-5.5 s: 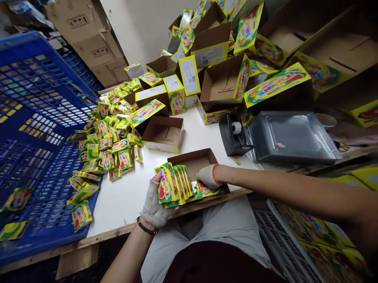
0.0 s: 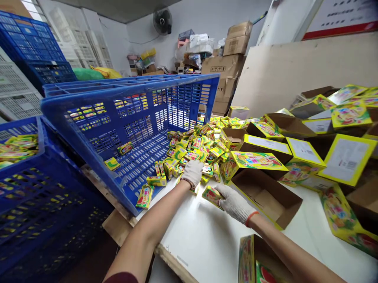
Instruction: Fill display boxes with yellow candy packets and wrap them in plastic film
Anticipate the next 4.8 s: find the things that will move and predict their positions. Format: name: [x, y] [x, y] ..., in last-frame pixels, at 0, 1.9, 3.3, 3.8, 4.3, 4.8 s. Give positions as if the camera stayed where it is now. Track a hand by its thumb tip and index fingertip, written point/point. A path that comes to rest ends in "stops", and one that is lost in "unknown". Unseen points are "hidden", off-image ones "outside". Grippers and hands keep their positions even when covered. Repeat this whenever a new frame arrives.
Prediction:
bunch of yellow candy packets: [213, 196] [210, 201] [186, 214] [190, 215] [198, 205] [294, 273]
left hand: [201, 170]/[202, 169] [206, 185]/[201, 187] [180, 195]/[185, 194] [183, 201]/[181, 193] [180, 199]/[187, 198] outside
right hand: [218, 200]/[212, 194] [223, 210]/[212, 195] [190, 227]/[188, 209] [192, 232]/[190, 199] [202, 222]/[200, 193] outside/[276, 245]

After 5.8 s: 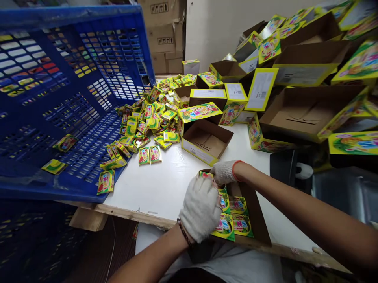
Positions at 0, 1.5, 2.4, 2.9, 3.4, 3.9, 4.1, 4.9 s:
yellow candy packet: hidden [159, 140] [245, 175] hidden hidden hidden hidden hidden
right hand: [215, 187]/[217, 184] [167, 137]/[165, 136] [260, 178]/[253, 173] unknown

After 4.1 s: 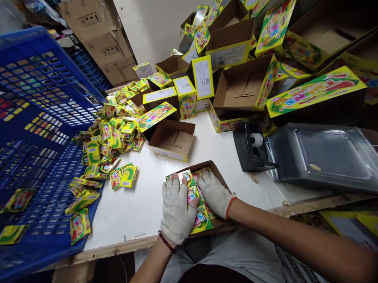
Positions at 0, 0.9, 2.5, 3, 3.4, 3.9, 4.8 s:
yellow candy packet: [129, 176] [129, 176] [129, 176] [129, 172] [170, 188] [203, 182] hidden
yellow candy packet: [116, 178] [116, 178] [116, 178] [116, 178] [116, 178] [116, 177] [192, 165]
left hand: [193, 195]/[185, 178] [173, 186]/[167, 175] [191, 221]/[188, 197] [135, 178]/[128, 174] [165, 202]/[162, 183] [122, 181]/[112, 183] [185, 187]/[174, 171]

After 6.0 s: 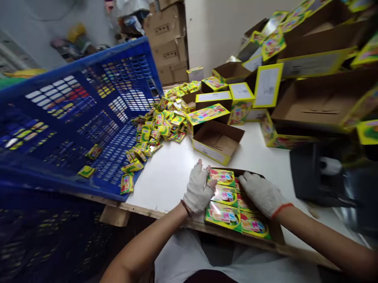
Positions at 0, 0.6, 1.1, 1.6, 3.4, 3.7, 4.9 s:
yellow candy packet: hidden [153, 159] [225, 179] [247, 212] hidden hidden hidden
yellow candy packet: hidden [186, 163] [186, 163] [186, 163] [251, 192] [245, 198] hidden
yellow candy packet: hidden hidden [149, 165] [149, 165] [155, 162] [183, 161] [250, 183]
left hand: [212, 180]/[206, 165] [156, 158]/[154, 158] [218, 175]/[214, 171] [172, 167]/[172, 158] [159, 161]/[154, 160] [183, 167]/[177, 156] [229, 199]/[220, 177]
right hand: [249, 184]/[242, 183] [246, 193]/[233, 186] [239, 176]/[231, 162] [251, 206]/[250, 209] [257, 190]/[255, 189] [252, 201]/[246, 193] [256, 177]/[249, 176]

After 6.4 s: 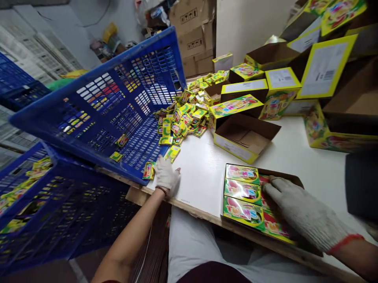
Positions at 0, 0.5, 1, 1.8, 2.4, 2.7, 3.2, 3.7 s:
yellow candy packet: [165, 168] [165, 168] [202, 180] hidden hidden hidden hidden hidden
yellow candy packet: [149, 171] [149, 171] [149, 171] [165, 161] [269, 192] [332, 202] [287, 186] [272, 192]
yellow candy packet: [172, 153] [172, 153] [172, 153] [172, 153] [172, 153] [172, 153] [172, 153] [197, 155]
left hand: [180, 170]/[171, 158] [194, 174]/[187, 158] [216, 192]/[205, 161] [169, 165]/[161, 156] [256, 200]/[253, 171] [285, 209]/[327, 198] [197, 155]/[191, 145] [193, 153]/[196, 156]
right hand: [282, 193]/[266, 189] [273, 187]/[254, 176] unknown

